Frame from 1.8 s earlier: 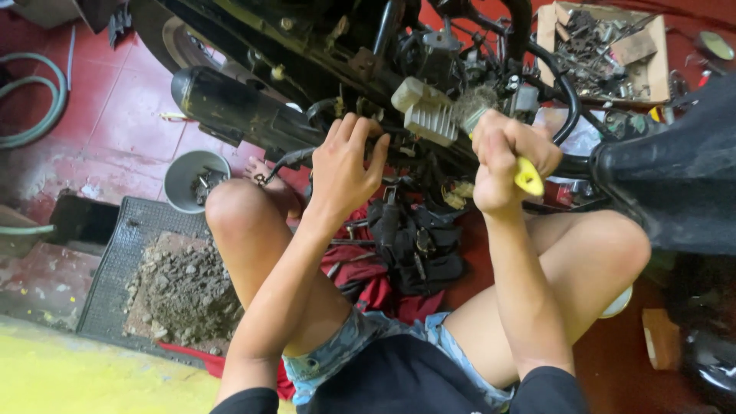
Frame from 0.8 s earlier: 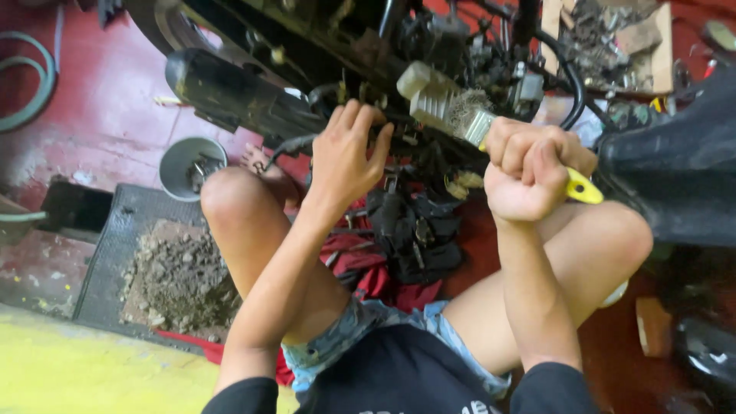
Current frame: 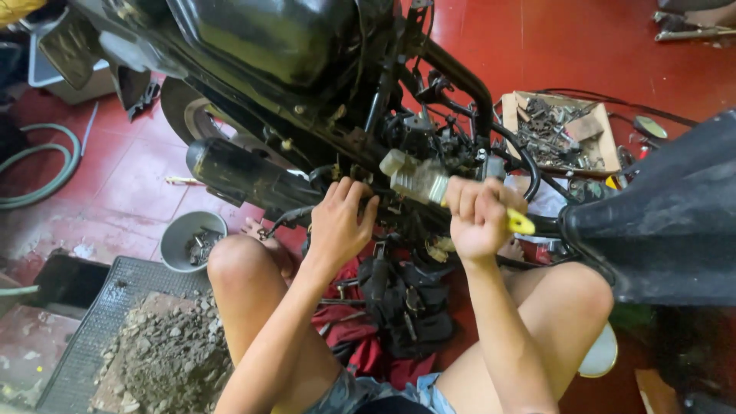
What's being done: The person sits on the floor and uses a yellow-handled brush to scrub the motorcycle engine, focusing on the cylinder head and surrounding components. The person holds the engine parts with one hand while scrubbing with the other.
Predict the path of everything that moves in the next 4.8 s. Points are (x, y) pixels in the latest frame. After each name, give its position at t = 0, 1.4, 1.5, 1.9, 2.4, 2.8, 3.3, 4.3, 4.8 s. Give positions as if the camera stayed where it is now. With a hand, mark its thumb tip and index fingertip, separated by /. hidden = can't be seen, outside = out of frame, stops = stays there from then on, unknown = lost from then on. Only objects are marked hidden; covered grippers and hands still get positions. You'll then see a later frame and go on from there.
yellow-handled brush: (471, 201) (489, 224) (502, 211) (482, 221) (495, 187) (486, 184) (479, 160) (441, 188) (447, 194)
right hand: (492, 192)/(487, 224) (510, 210)/(505, 239) (524, 200)/(512, 227) (501, 208)/(496, 240) (509, 172)/(504, 201) (489, 163)/(493, 190) (483, 157)/(482, 157) (433, 189)/(434, 186) (441, 194)/(445, 189)

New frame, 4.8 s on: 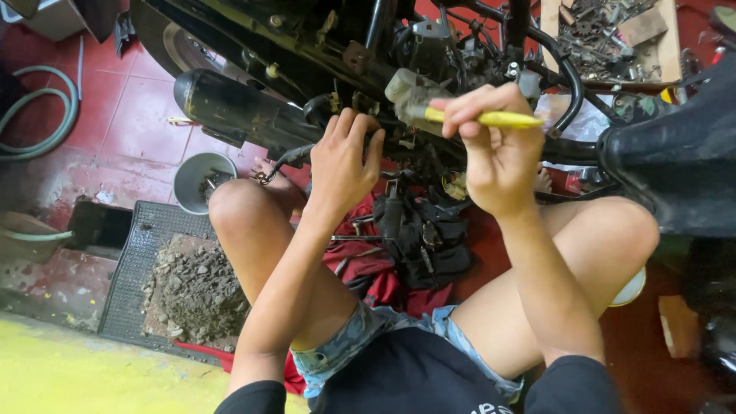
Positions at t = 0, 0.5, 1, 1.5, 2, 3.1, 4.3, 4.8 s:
yellow-handled brush: (471, 116) (508, 134) (532, 115) (501, 108) (496, 133) (500, 111) (529, 97) (510, 127)
right hand: (463, 116)/(469, 110) (500, 137)/(505, 127) (520, 117)/(527, 112) (498, 125)/(484, 118) (495, 143)/(478, 139) (495, 119)/(498, 114) (528, 96)/(527, 90) (501, 130)/(503, 126)

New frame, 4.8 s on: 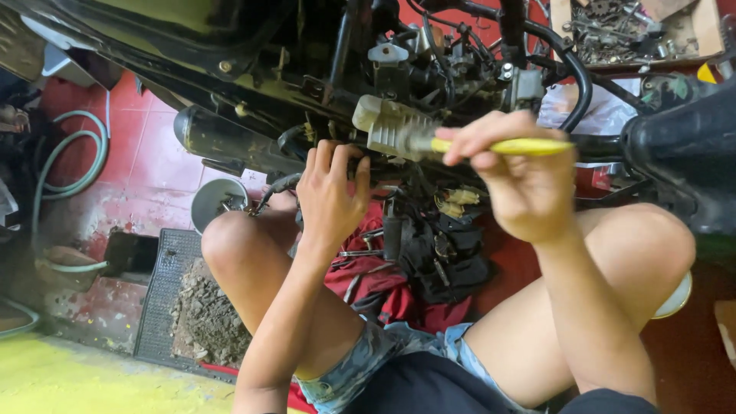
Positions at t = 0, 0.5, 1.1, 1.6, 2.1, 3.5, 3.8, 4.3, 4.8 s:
yellow-handled brush: (483, 145) (481, 132) (487, 149) (472, 169) (384, 149) (402, 158) (444, 143) (443, 120) (458, 146)
left hand: (364, 162)/(359, 156) (367, 164)/(359, 157) (367, 165)/(361, 155) (372, 166)/(363, 156) (372, 167)/(361, 155) (379, 165)/(365, 153) (379, 166)/(366, 154) (379, 170)/(366, 158) (378, 172)/(364, 160)
right hand: (473, 150)/(476, 143) (470, 148)/(475, 147) (474, 151)/(478, 144) (453, 179)/(458, 169) (392, 164)/(363, 158) (414, 176)/(387, 170) (440, 156)/(417, 158) (423, 130)/(425, 133) (447, 151)/(453, 148)

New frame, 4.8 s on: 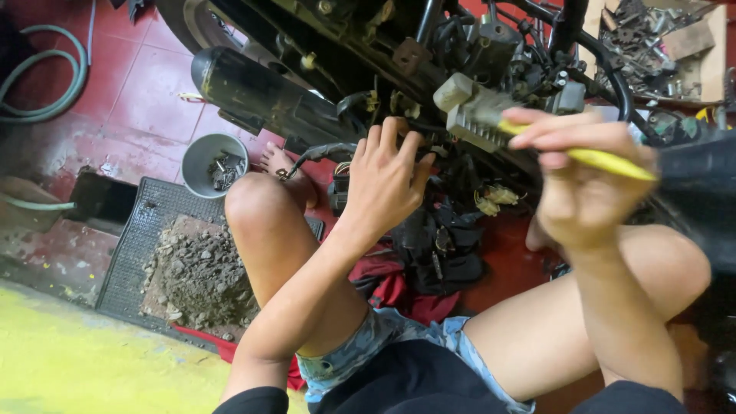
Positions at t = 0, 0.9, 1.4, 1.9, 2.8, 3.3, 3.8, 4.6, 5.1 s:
yellow-handled brush: (558, 145) (569, 150) (540, 170) (515, 123) (566, 107) (531, 149) (601, 75) (589, 143) (568, 158)
right hand: (542, 149)/(551, 146) (554, 161)/(562, 152) (523, 178)/(525, 174) (490, 130)/(502, 127) (544, 113)/(564, 103) (504, 157)/(515, 155) (568, 74)/(579, 69) (558, 149)/(573, 139) (542, 161)/(555, 155)

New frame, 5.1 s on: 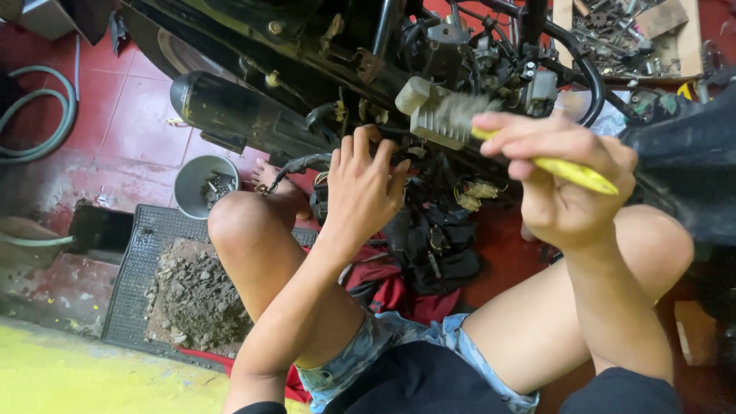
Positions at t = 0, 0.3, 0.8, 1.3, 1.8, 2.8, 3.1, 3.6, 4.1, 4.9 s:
yellow-handled brush: (527, 151) (497, 158) (523, 176) (541, 172) (562, 171) (554, 155) (530, 182) (534, 169) (541, 182) (539, 129)
right hand: (502, 156)/(514, 149) (478, 175)/(483, 164) (504, 186)/(510, 177) (526, 183)/(529, 174) (541, 182)/(543, 169) (538, 163)/(540, 156) (509, 193)/(511, 183) (513, 178)/(517, 171) (526, 192)/(527, 180) (531, 140)/(535, 127)

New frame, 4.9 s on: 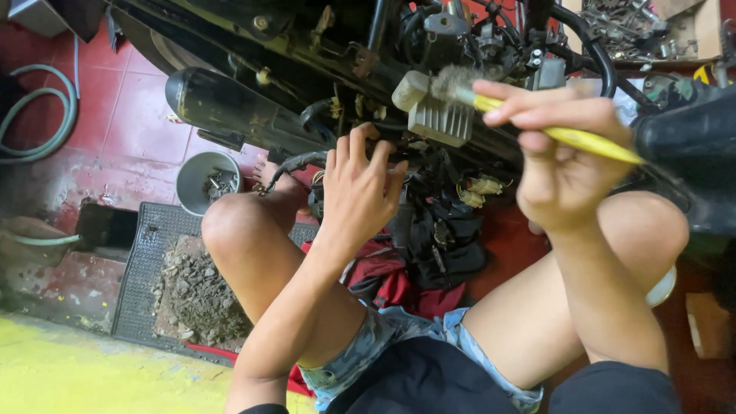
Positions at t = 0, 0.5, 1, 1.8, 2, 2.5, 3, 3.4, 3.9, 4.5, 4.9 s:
yellow-handled brush: (536, 122) (556, 120) (625, 141) (606, 148) (556, 148) (558, 143) (544, 199) (622, 131) (577, 103) (490, 181) (448, 178)
left hand: (400, 165)/(387, 150) (399, 167)/(386, 151) (403, 173)/(393, 150) (408, 163)/(411, 150) (363, 145)/(367, 146) (346, 164)/(343, 146) (334, 165)/(335, 150) (325, 170)/(318, 151) (339, 173)/(337, 155) stops
right hand: (527, 134)/(532, 119) (546, 128)/(556, 121) (612, 150)/(625, 136) (581, 156)/(585, 134) (526, 155)/(544, 132) (532, 141)/(549, 137) (530, 184)/(550, 188) (580, 134)/(634, 122) (556, 106)/(582, 95) (479, 181)/(523, 185) (444, 189)/(490, 194)

